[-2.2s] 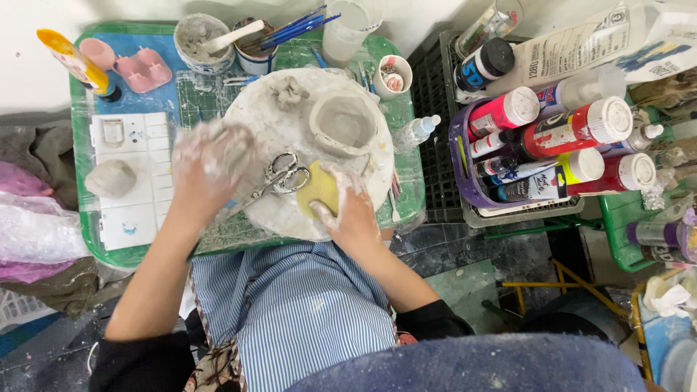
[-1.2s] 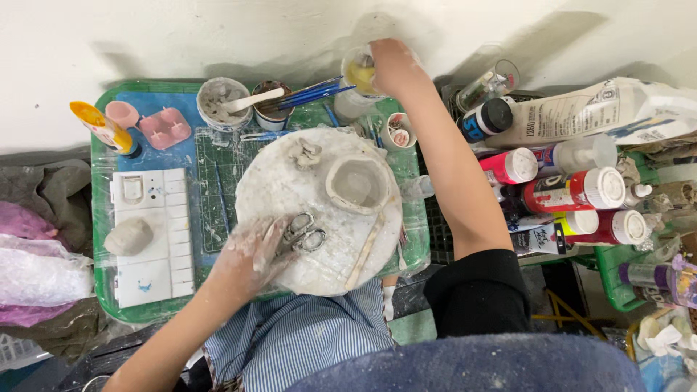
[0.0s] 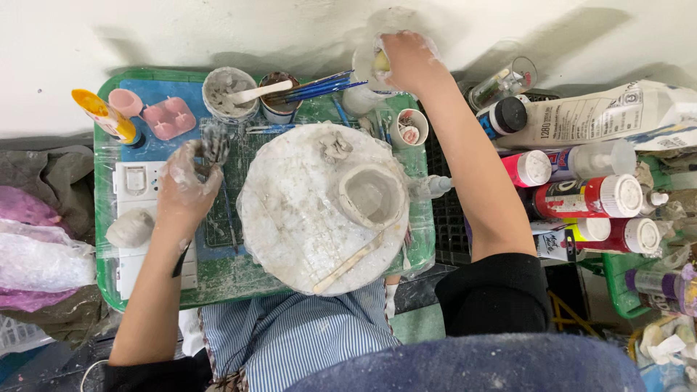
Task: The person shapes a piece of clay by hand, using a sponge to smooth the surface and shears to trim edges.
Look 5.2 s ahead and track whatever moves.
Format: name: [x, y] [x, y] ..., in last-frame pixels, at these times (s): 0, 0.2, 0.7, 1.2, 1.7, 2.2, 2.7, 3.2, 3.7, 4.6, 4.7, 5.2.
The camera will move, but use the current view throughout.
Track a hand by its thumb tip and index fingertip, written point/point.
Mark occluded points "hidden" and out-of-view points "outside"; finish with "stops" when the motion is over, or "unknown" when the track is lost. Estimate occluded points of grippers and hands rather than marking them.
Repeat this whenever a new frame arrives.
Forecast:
round yellow sponge: [380, 62] [375, 55] [378, 50] [381, 45] [384, 40] [417, 160] [385, 163] [364, 213] [369, 188] [357, 186] [356, 197] [395, 207]
metal scissors: [212, 158] [215, 161] [209, 171] stops
gray clay bowl: [370, 195] [370, 195] [370, 195] [370, 195] [370, 195] [345, 176] [340, 185] [333, 183] [333, 186] [331, 187] [329, 186] [335, 186]
round white pottery turntable: [323, 209] [323, 209] [323, 209] [325, 209] [320, 205] [324, 216] [324, 232] stops
left hand: [218, 171]/[202, 147] [219, 174]/[197, 147] [278, 201]/[264, 165] [302, 226]/[292, 187] [307, 239]/[286, 200] [342, 229]/[334, 185] [354, 226]/[336, 181] [341, 218]/[321, 174] [351, 218]/[321, 172] [351, 219]/[320, 173] [350, 219]/[319, 172] [355, 224]/[325, 177]
right hand: [381, 76]/[381, 52] [378, 70]/[376, 49] [363, 59]/[378, 58] [370, 67]/[379, 66] [372, 51]/[386, 38] [412, 174]/[427, 172] [385, 169]/[384, 151] [368, 243]/[364, 203] [375, 207]/[375, 171] [368, 211]/[371, 183] [356, 225]/[367, 188] [398, 232]/[396, 201]

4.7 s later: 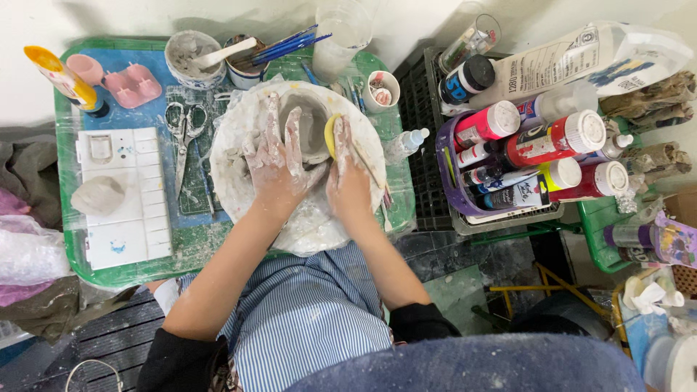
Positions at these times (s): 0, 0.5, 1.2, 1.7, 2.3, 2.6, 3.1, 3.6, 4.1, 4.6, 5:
round yellow sponge: [332, 136] [371, 144] [356, 165] [319, 164] [329, 153] [353, 163] [323, 151] [317, 158] [328, 161] [347, 130] [342, 176]
left hand: [328, 160]/[292, 108] [334, 164]/[299, 115] [332, 156]/[294, 109] [304, 136]/[284, 101] [308, 142]/[278, 104] [326, 153]/[277, 101] [290, 165]/[293, 139] [297, 163]/[295, 142] stops
right hand: [334, 166]/[341, 124] [376, 170]/[372, 138] [362, 185]/[362, 151] [315, 196]/[313, 159] [321, 186]/[330, 149] [358, 184]/[377, 147] [320, 183]/[313, 150] [312, 167]/[316, 149] [332, 157]/[336, 136] [358, 144]/[354, 120] [341, 179]/[345, 158]

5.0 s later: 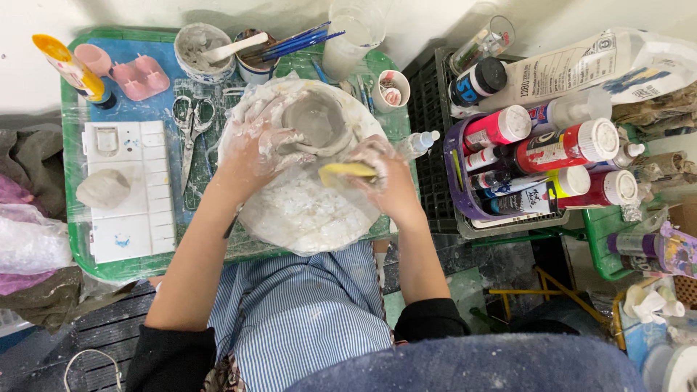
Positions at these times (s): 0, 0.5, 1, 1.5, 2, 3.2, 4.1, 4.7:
round yellow sponge: [346, 172] [340, 153] [331, 153] [355, 138] [357, 189] [365, 184] stops
gray clay bowl: [315, 121] [312, 117] [310, 116] [312, 121] [323, 116] [327, 115] [328, 125] [318, 123]
round white pottery turntable: [305, 166] [305, 166] [305, 166] [305, 166] [305, 166] [305, 166] [320, 169] [313, 169]
left hand: [304, 162]/[300, 135] [316, 163]/[313, 141] [303, 159]/[302, 127] [310, 166]/[299, 131] [338, 154]/[330, 133] [353, 146]/[352, 129] [318, 162]/[291, 113] [316, 155]/[291, 95]
right hand: [345, 175]/[350, 155] [326, 150]/[344, 132] [316, 144]/[332, 130] [347, 133]/[363, 127] [346, 182]/[364, 164] [364, 128]/[363, 121] [365, 156]/[376, 116] [348, 113]/[357, 100]

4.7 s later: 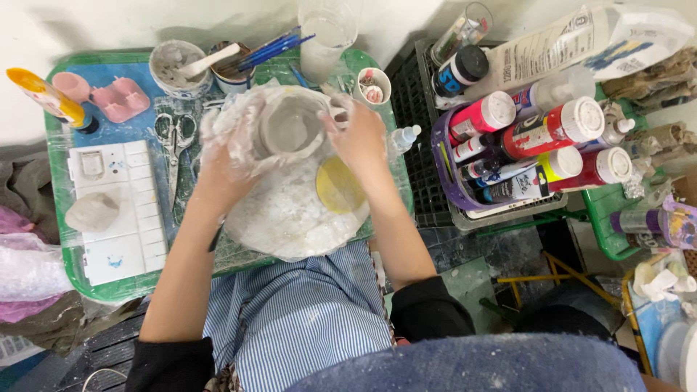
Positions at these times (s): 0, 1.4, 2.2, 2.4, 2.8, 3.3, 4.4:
round yellow sponge: [340, 184] [347, 136] [228, 134] [233, 125] [228, 128] [299, 119] [298, 124]
gray clay bowl: [291, 126] [266, 136] [249, 143] [248, 146] [246, 147] [244, 146] [251, 149]
left hand: [290, 159]/[259, 100] [248, 99]/[254, 83] [262, 189]/[205, 90] [265, 191]/[210, 96] [263, 191]/[217, 101] [259, 189]/[206, 95] [262, 192]/[228, 113]
right hand: [320, 114]/[330, 100] [360, 123]/[358, 97] [253, 156]/[244, 100] [258, 136]/[254, 88] [259, 120]/[263, 101] [333, 101]/[329, 90] [235, 118]/[264, 109]

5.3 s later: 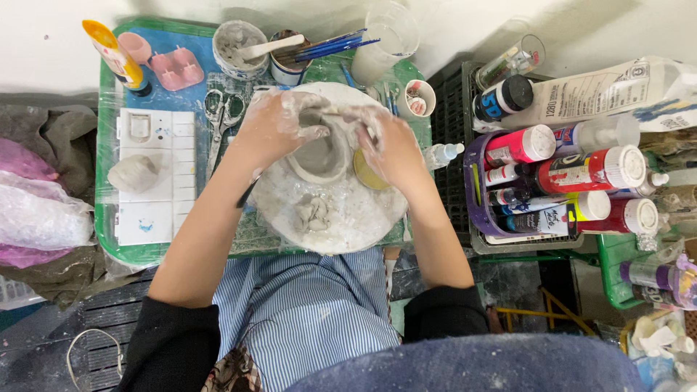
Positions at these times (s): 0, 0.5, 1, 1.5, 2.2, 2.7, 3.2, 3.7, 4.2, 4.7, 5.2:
gray clay bowl: [319, 149] [320, 153] [309, 159] [312, 167] [314, 171] [319, 173] [313, 137] [331, 122] [347, 122] stops
left hand: [326, 132]/[321, 112] [331, 149]/[341, 125] [318, 143]/[324, 121] [324, 154]/[323, 136] [321, 156]/[333, 144] [332, 162]/[338, 143] [328, 190]/[325, 168] [323, 161]/[324, 142] [323, 154]/[332, 137] [330, 152]/[338, 131] [323, 150]/[332, 136]
right hand: [358, 131]/[350, 116] [340, 184]/[354, 152] [332, 157]/[345, 149] [337, 166]/[350, 157] [341, 185]/[357, 181] [349, 201]/[351, 183] [357, 181]/[351, 145] [343, 159]/[349, 141] [364, 158]/[362, 136] [342, 160]/[350, 137] [347, 163]/[348, 145]

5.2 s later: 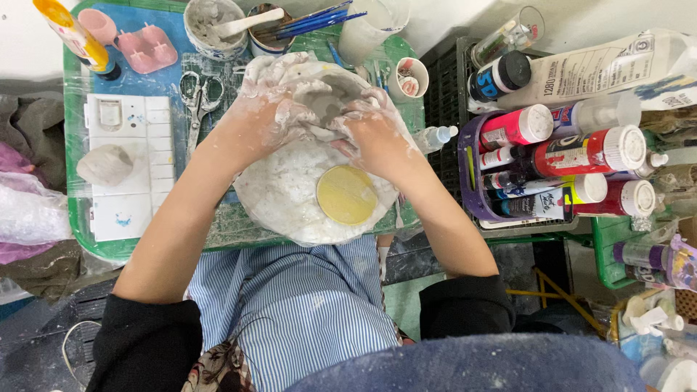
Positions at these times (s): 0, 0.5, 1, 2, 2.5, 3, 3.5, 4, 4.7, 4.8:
gray clay bowl: [331, 102] [333, 103] [331, 99] [340, 107] [339, 113] [347, 116] stops
left hand: [307, 136]/[315, 120] [302, 129]/[311, 105] [306, 131]/[315, 109] [313, 144]/[299, 80] [339, 162]/[310, 67] [348, 171]/[324, 73] [368, 161]/[343, 78] [369, 151]/[363, 128] stops
right hand: [333, 149]/[334, 129] [341, 152]/[339, 119] [315, 138]/[320, 96] [346, 173]/[376, 123] [371, 165]/[379, 122] [384, 165]/[394, 116] [384, 159]/[383, 116] [389, 152]/[375, 128] [391, 157]/[385, 131] [388, 170]/[377, 133]

